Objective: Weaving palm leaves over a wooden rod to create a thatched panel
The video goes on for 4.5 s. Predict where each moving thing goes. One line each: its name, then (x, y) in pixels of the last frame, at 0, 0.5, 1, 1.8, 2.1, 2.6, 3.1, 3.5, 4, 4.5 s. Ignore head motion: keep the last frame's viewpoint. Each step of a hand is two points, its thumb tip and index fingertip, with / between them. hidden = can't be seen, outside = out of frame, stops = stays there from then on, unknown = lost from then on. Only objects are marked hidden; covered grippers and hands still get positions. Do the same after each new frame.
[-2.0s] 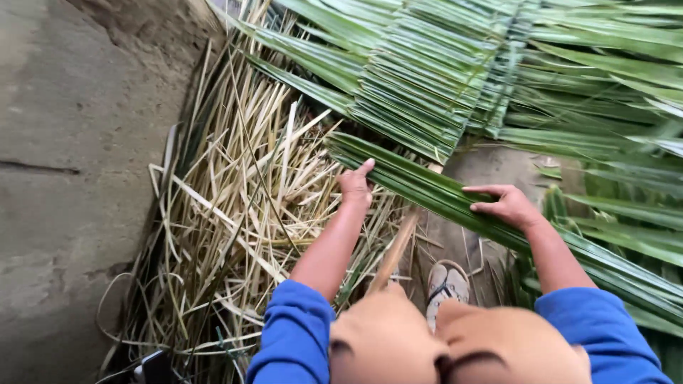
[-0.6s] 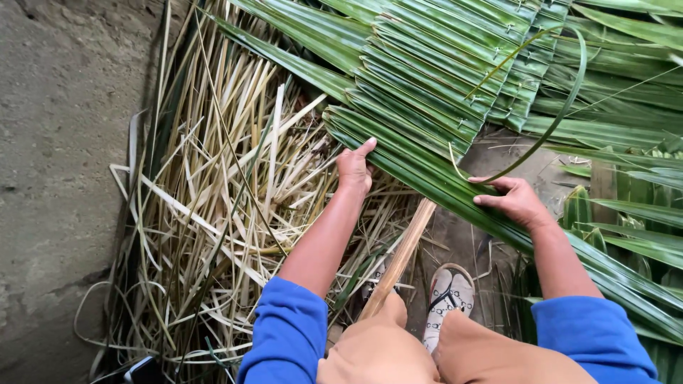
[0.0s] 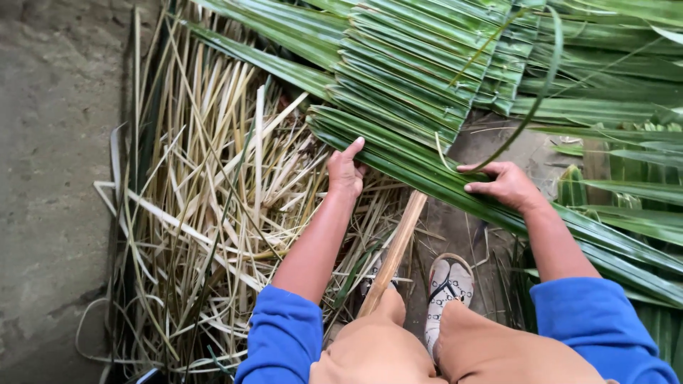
green palm leaf bunch: (411, 163) (413, 161) (413, 161) (386, 152) (367, 150) (358, 154) (357, 170) (360, 140) (359, 152) (359, 154)
left hand: (364, 139)/(352, 146) (421, 168)/(407, 170) (421, 168)/(408, 170) (419, 161)/(413, 181) (389, 155)/(379, 161) (353, 136)/(337, 139) (348, 148)/(340, 166) (349, 119)/(340, 131) (343, 130)/(333, 138) (344, 132)/(337, 141)
right hand: (466, 196)/(464, 172) (466, 194)/(463, 172) (437, 192)/(449, 179) (431, 160)/(434, 159) (432, 161)/(438, 165) (431, 166)/(436, 170) (432, 172)/(427, 173) (438, 160)/(430, 163) (431, 163)/(437, 173) (441, 154)/(459, 162)

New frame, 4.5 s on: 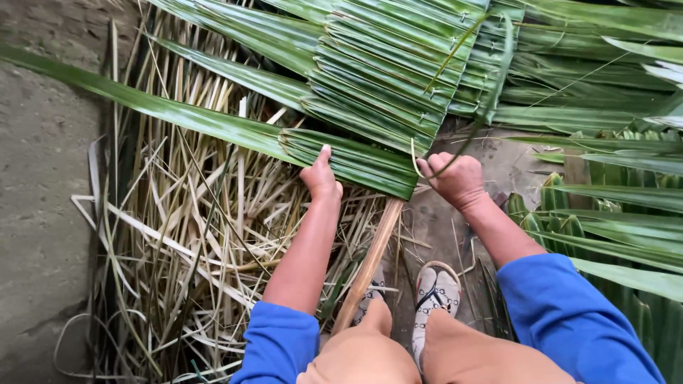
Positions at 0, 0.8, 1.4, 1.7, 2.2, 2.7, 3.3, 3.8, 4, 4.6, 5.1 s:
green palm leaf bunch: (341, 162) (343, 164) (345, 161) (339, 155) (339, 141) (337, 145) (334, 135) (335, 135) (335, 131) (339, 137) (328, 126)
thatched palm leaf panel: (390, 69) (390, 69) (390, 69) (390, 69) (392, 69) (387, 74) (387, 56) (380, 58) (385, 48) (389, 40) (394, 50)
thin green stitching strip: (499, 83) (499, 83) (499, 83) (499, 83) (499, 83) (499, 83) (489, 49) (528, 146) (490, 176) (413, 160) (426, 73)
left hand: (325, 141)/(320, 150) (326, 148)/(322, 157) (329, 140)/(327, 153) (347, 139)/(340, 155) (384, 133)/(366, 143) (388, 145)/(374, 154) (387, 144)/(373, 153) (390, 139)/(376, 152) (389, 141)/(374, 152) (387, 141)/(375, 154) (381, 122)/(368, 136)
right hand: (420, 161)/(438, 169) (425, 163)/(437, 172) (422, 185)/(415, 189) (422, 171)/(420, 172) (414, 152)/(416, 156) (415, 148)/(423, 167) (425, 80)/(428, 75) (432, 144)/(434, 141) (421, 143)/(422, 141) (410, 147)/(414, 148) (426, 149)/(424, 143)

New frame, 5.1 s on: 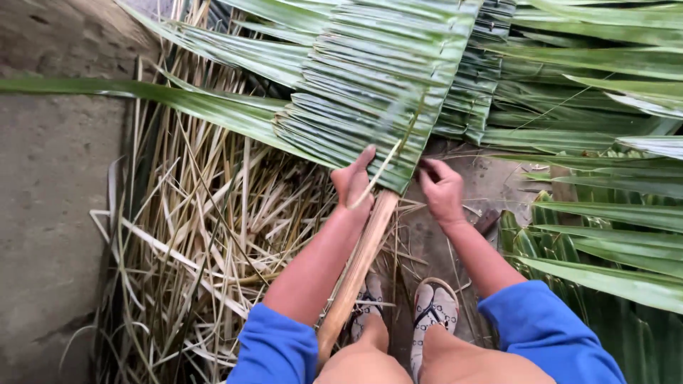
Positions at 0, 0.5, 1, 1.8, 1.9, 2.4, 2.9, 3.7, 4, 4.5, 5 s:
green palm leaf bunch: (326, 149) (327, 147) (326, 153) (326, 153) (327, 153) (329, 164) (335, 167) (330, 165) (328, 161) (333, 146) (336, 140)
thatched palm leaf panel: (379, 85) (388, 79) (385, 88) (385, 89) (385, 88) (379, 90) (389, 85) (382, 82) (377, 77) (376, 76) (380, 69)
wooden rod: (355, 272) (358, 273) (358, 277) (358, 274) (358, 276) (366, 279) (374, 267) (368, 272) (365, 271) (371, 264) (375, 256)
thin green stitching strip: (397, 112) (383, 87) (377, 80) (406, 93) (402, 92) (425, 169) (420, 221) (439, 139) (433, 132) (419, 95) (424, 107)
left hand: (375, 145)/(365, 159) (377, 141)/(362, 152) (379, 142)/(368, 159) (377, 148)/(369, 167) (375, 151)/(366, 167) (377, 159)/(364, 174) (382, 166)/(370, 179) (396, 172)/(385, 180) (394, 170)/(384, 177) (400, 151)/(390, 162) (400, 148)/(389, 162)
right hand: (419, 170)/(417, 164) (401, 190)/(407, 173) (407, 190)/(402, 186) (402, 180)/(400, 176) (406, 178)/(404, 173) (399, 180)/(400, 178) (414, 232)/(414, 233) (406, 127)/(410, 123) (402, 135)/(405, 136) (399, 164)/(402, 165) (381, 210)/(387, 203)

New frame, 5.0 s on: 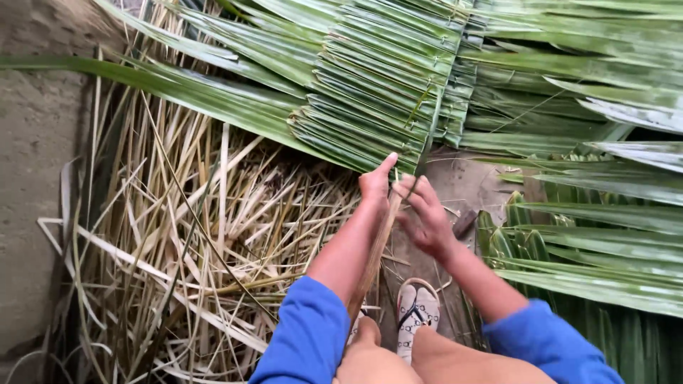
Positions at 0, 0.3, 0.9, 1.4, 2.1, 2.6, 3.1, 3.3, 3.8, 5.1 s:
green palm leaf bunch: (336, 147) (342, 150) (355, 152) (343, 149) stops
green palm leaf bunch: hidden hidden hidden hidden hidden hidden hidden hidden (534, 375) outside
thatched palm leaf panel: (384, 80) (387, 84) (415, 71) (432, 66) stops
wooden rod: (374, 261) (376, 269) (376, 287) (405, 265) stops
thin green stitching strip: (435, 117) (368, 123) (379, 168) (426, 104) stops
left hand: (398, 156)/(386, 169) (398, 152)/(383, 164) (399, 163)/(400, 165) (338, 241)/(327, 223) outside outside outside outside (508, 327)/(482, 284) (484, 317)/(467, 310)
right hand: (390, 215)/(394, 209) (384, 233)/(384, 237) (395, 280)/(393, 258) (452, 336)/(459, 310) (533, 348)/(560, 343) (549, 352)/(572, 347) (551, 350)/(567, 349) (575, 360)/(601, 356) outside (530, 291)/(540, 288)

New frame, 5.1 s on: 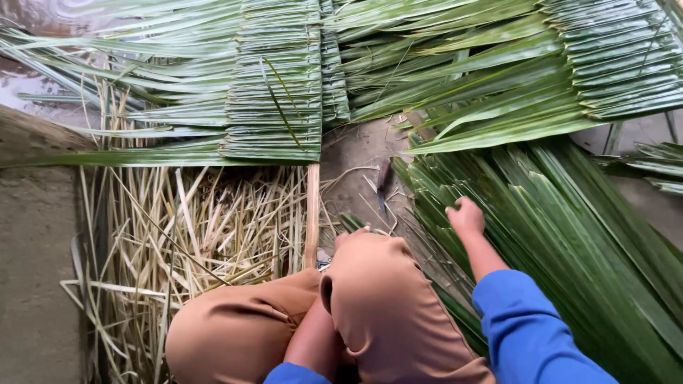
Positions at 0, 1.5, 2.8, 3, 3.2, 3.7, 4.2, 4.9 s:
green palm leaf bunch: (443, 299) (398, 185) (298, 198) (297, 196) (295, 197) (296, 195) (297, 194) (285, 190)
left hand: (377, 225)/(373, 230) (373, 156)/(364, 153) (244, 195)/(240, 200) (244, 194)/(240, 199) (248, 191)/(246, 205) (295, 191)/(294, 199) (300, 191)/(298, 200) (288, 182)/(288, 194)
right hand: (448, 210)/(457, 207) (403, 195)/(406, 167) (335, 195)/(330, 183) (337, 193)/(333, 182) (336, 194)/(333, 183) (335, 191)/(331, 180) (334, 187)/(328, 183) (304, 182)/(309, 185)

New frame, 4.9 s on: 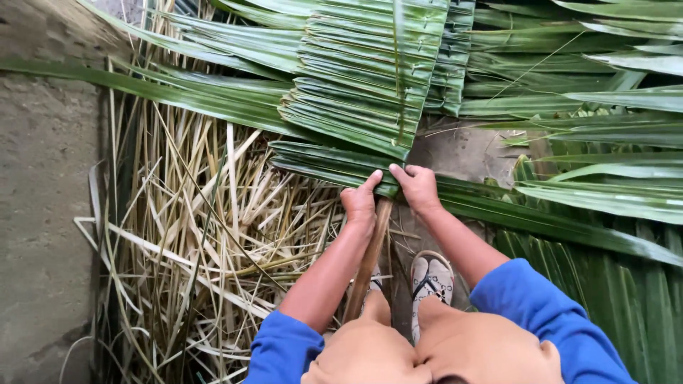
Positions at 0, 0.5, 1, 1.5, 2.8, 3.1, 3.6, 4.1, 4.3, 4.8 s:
green palm leaf bunch: (368, 171) (333, 166) (332, 169) (322, 179) (327, 164) (329, 162) (327, 157) stops
thatched palm leaf panel: (368, 69) (368, 69) (368, 69) (368, 69) (368, 69) (368, 69) (358, 73) (355, 64) stops
thin green stitching strip: (398, 53) (398, 53) (398, 53) (398, 53) (398, 53) (398, 53) (398, 53) (412, 53) (373, 47) (456, 167)
left hand: (382, 168)/(372, 178) (367, 169)/(374, 180) (331, 161)/(312, 164) (302, 161)/(294, 170) (364, 160)/(356, 173) (380, 163)/(367, 168) (374, 159)/(361, 168) (375, 155)/(364, 165) (372, 156)/(363, 166) (373, 161)/(365, 171)
right hand: (394, 167)/(396, 171) (389, 168)/(394, 169) (388, 172)/(391, 174) (387, 174)/(389, 173) (400, 168)/(397, 171) (402, 163)/(405, 165) (393, 166)/(400, 170) (402, 115)/(405, 106) (392, 101)/(392, 94) (403, 153)/(405, 150)

